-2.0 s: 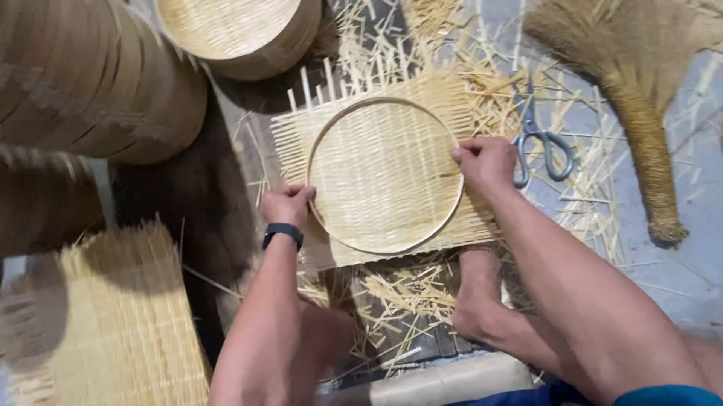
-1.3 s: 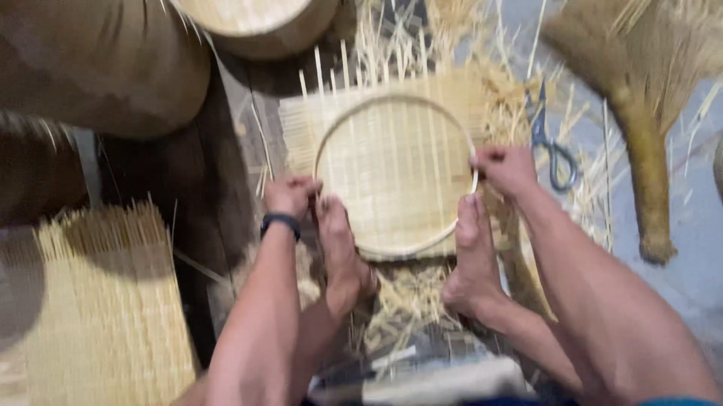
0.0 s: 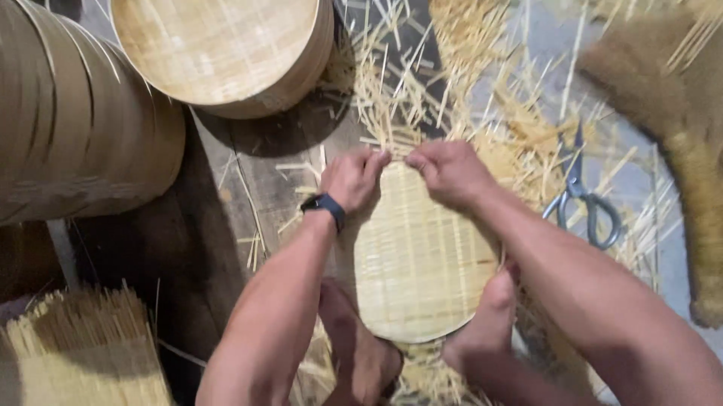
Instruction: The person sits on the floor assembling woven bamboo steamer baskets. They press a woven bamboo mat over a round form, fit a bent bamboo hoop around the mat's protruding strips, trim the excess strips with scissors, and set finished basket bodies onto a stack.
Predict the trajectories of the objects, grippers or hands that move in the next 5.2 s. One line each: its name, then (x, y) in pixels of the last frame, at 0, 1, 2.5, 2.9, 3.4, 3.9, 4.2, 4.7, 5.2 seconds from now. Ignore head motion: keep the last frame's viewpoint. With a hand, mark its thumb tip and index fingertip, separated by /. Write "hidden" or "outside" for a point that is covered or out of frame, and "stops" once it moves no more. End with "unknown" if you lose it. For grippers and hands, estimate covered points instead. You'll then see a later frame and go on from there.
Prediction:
woven bamboo mat: (420, 250) (405, 240) (418, 244) (408, 259) (405, 248) (400, 261) (399, 257) (401, 269) (397, 271)
thin bamboo hoop: (418, 250) (405, 240) (418, 240) (407, 256) (402, 246) (398, 259) (397, 256) (400, 268) (396, 271)
round dark wooden form with two handles: hidden hidden (418, 238) (407, 254) (402, 246) (398, 259) (398, 256) (400, 268) (397, 272)
large metal scissors: (576, 193) (576, 193) (576, 193) (535, 181) (552, 228) (489, 242) (491, 224) (473, 211) (461, 206)
left hand: (385, 151)/(379, 166) (334, 169)/(331, 191) (298, 229)/(307, 227) (424, 212)/(353, 226) (433, 245)/(343, 222) (431, 260)/(349, 228) (430, 263)/(347, 233) (433, 281)/(357, 231) (418, 307)/(370, 229)
right hand: (411, 160)/(411, 164) (483, 149)/(462, 157) (543, 218)/(508, 209) (524, 220)/(557, 204) (531, 257)/(528, 249) (480, 259)/(502, 242) (487, 242)/(496, 229) (471, 224)/(496, 207) (477, 221)/(485, 211)

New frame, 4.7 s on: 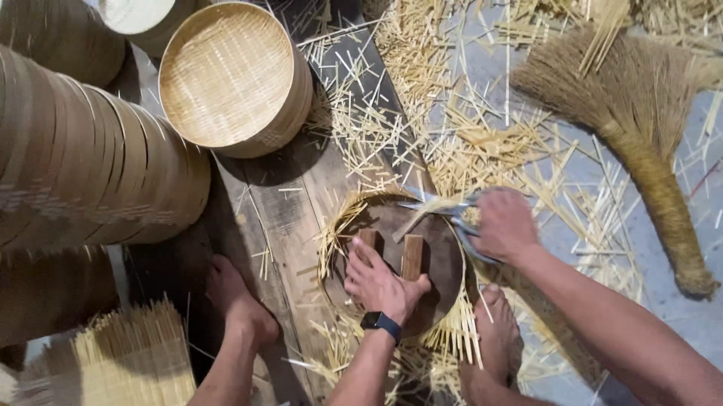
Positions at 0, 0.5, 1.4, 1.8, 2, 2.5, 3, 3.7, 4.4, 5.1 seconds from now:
woven bamboo mat: (392, 267) (388, 269) (390, 286) (389, 288) (390, 292) (389, 288) (390, 285) (394, 282) hidden hidden
thin bamboo hoop: (392, 267) (388, 269) (391, 287) (390, 288) (391, 294) (391, 288) (391, 285) (395, 282) (390, 293) (390, 290)
round dark wooden form with two handles: (392, 267) (389, 270) (392, 288) (390, 289) (391, 295) (391, 288) (391, 285) (395, 282) (390, 293) (390, 290)
large metal scissors: (458, 212) (449, 209) (458, 223) (462, 231) (453, 230) (450, 223) (464, 224) (447, 219) (438, 226) (470, 205)
left hand: (425, 278)/(351, 237) (412, 303)/(361, 233) (426, 281)/(404, 256) (435, 297)/(411, 273) (438, 310)/(420, 290) (423, 292)/(378, 252) (418, 313)/(392, 247) (407, 265)/(384, 240) (428, 293)/(410, 264) (431, 326)/(426, 293)
right hand: (464, 225)/(487, 208) (472, 223)/(480, 213) (481, 235)/(486, 217) (481, 233)/(476, 220) (466, 233)/(476, 235) (466, 220)/(470, 221) (480, 234)/(484, 221) (462, 232)/(477, 218) (467, 243)/(486, 226) (491, 225)/(479, 213)

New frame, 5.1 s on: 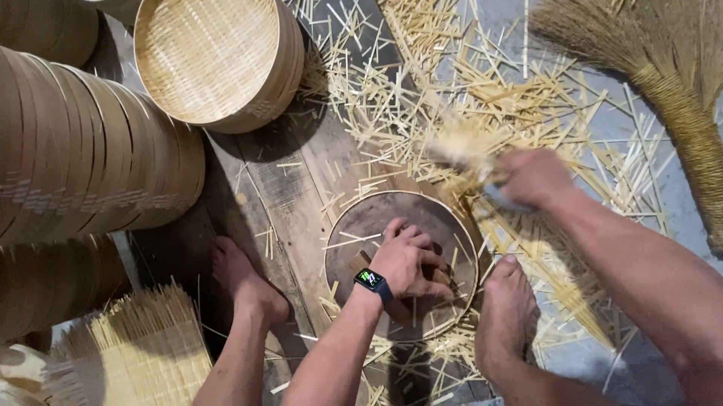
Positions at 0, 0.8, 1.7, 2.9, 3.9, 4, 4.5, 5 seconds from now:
woven bamboo mat: hidden hidden hidden hidden (313, 213) (325, 228) (396, 244) (408, 235)
thin bamboo hoop: (401, 266) (410, 271) (405, 276) (401, 237) (313, 213) (325, 228) (396, 244) (408, 235)
round dark wooden form with two handles: (401, 266) (409, 271) (405, 275) (401, 236) (425, 249) (418, 243) stops
large metal scissors: (486, 175) (573, 148) stops
left hand: (445, 302)/(439, 269) (435, 202)/(413, 191) (338, 293)/(335, 297) (358, 281)/(357, 283) (203, 207)/(226, 231) (214, 213)/(236, 224) (364, 229)/(351, 212) (466, 299)/(456, 268)
right hand: (508, 195)/(495, 182) (473, 250)/(478, 255) (471, 271)/(481, 268) (394, 260)/(409, 227) (472, 289)/(476, 267) (465, 295)/(472, 280) (496, 272)/(498, 261) (545, 236)/(557, 225)

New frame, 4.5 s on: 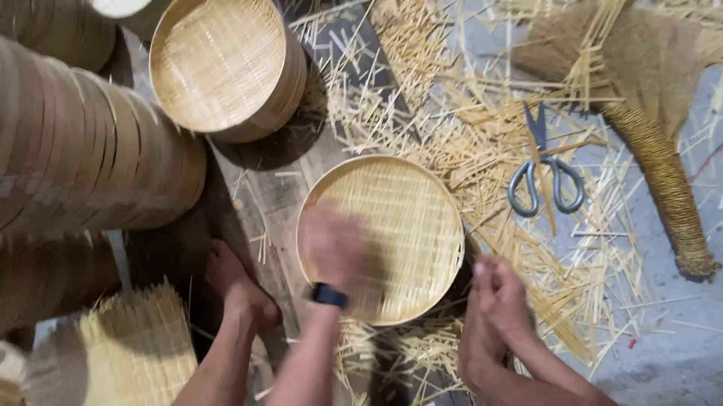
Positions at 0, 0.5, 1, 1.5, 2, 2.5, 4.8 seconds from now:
woven bamboo mat: (382, 240) (395, 230) (273, 64) (227, 49) (240, 31) stops
thin bamboo hoop: (382, 240) (395, 230) (273, 64) (227, 49) (240, 31) stops
round dark wooden form with two handles: (404, 246) (402, 244) (400, 242) (409, 243) (405, 229) (393, 223) hidden
woven bamboo mat: (119, 352) (119, 352) (119, 352) (119, 352) (119, 352) outside hidden
left hand: (353, 226)/(341, 209) (447, 294)/(438, 264) (279, 146)/(299, 141) (250, 114)/(261, 94) (190, 299)/(189, 262) outside unknown
right hand: (476, 270)/(478, 261) (521, 237)/(532, 227) (475, 277)/(482, 263) (485, 277)/(487, 271) (477, 239)/(475, 241) (454, 272)/(453, 285) outside

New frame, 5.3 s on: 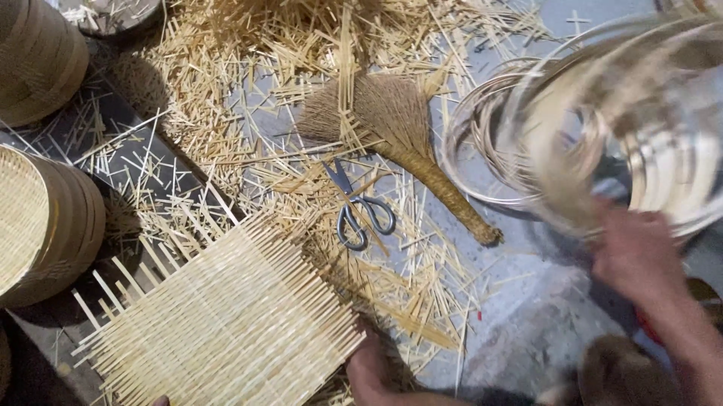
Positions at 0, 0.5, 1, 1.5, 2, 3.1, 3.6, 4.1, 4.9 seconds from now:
thin bamboo hoop: hidden hidden (414, 166) (104, 343) (173, 372) (229, 338) (230, 327) (229, 330) (242, 345)
bundle of pale bamboo hoops: (599, 135) (553, 187) (467, 235) stops
right hand: (601, 246)/(595, 205) (558, 288)/(559, 276) (519, 310)/(491, 296) (274, 244)/(223, 194) (255, 289)/(226, 261) (280, 286)/(278, 273) (282, 280)/(286, 269) (287, 277)/(292, 265) outside

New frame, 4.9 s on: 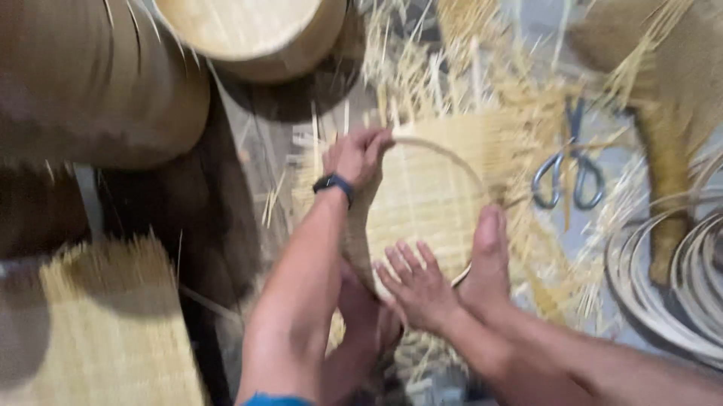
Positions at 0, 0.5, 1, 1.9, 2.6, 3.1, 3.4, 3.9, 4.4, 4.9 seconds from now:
round dark wooden form with two handles: hidden hidden hidden hidden hidden (399, 202) (393, 230) (399, 234) (385, 229) (380, 224)
large metal scissors: (571, 157) (571, 157) (571, 157) (571, 157) (571, 157) (571, 157) (571, 157) (536, 174) (533, 195) hidden
woven bamboo mat: (412, 209) (404, 224) (395, 228) (397, 224) (379, 206) (397, 187) (392, 230) (401, 233) (391, 226) (387, 224)
thin bamboo hoop: (413, 220) (404, 227) (395, 230) (397, 224) (379, 206) (397, 196) (392, 230) (398, 234) (385, 229) (380, 224)
left hand: (386, 140)/(386, 135) (386, 140)/(383, 152) (380, 143)/(371, 159) (340, 154)/(337, 179) (279, 213)/(274, 209) (260, 214)/(278, 208) (284, 214)/(311, 207) (401, 277)/(412, 197) (376, 254)/(405, 195) (419, 215)/(358, 190)
right hand: (386, 299)/(377, 264) (402, 148)/(400, 151) (428, 147)/(429, 170) (434, 145)/(438, 173) (520, 221)/(522, 216) (504, 195)/(487, 193) (494, 202)/(482, 205) (507, 211)/(537, 199) (525, 224)/(535, 218) (563, 255)/(555, 249)

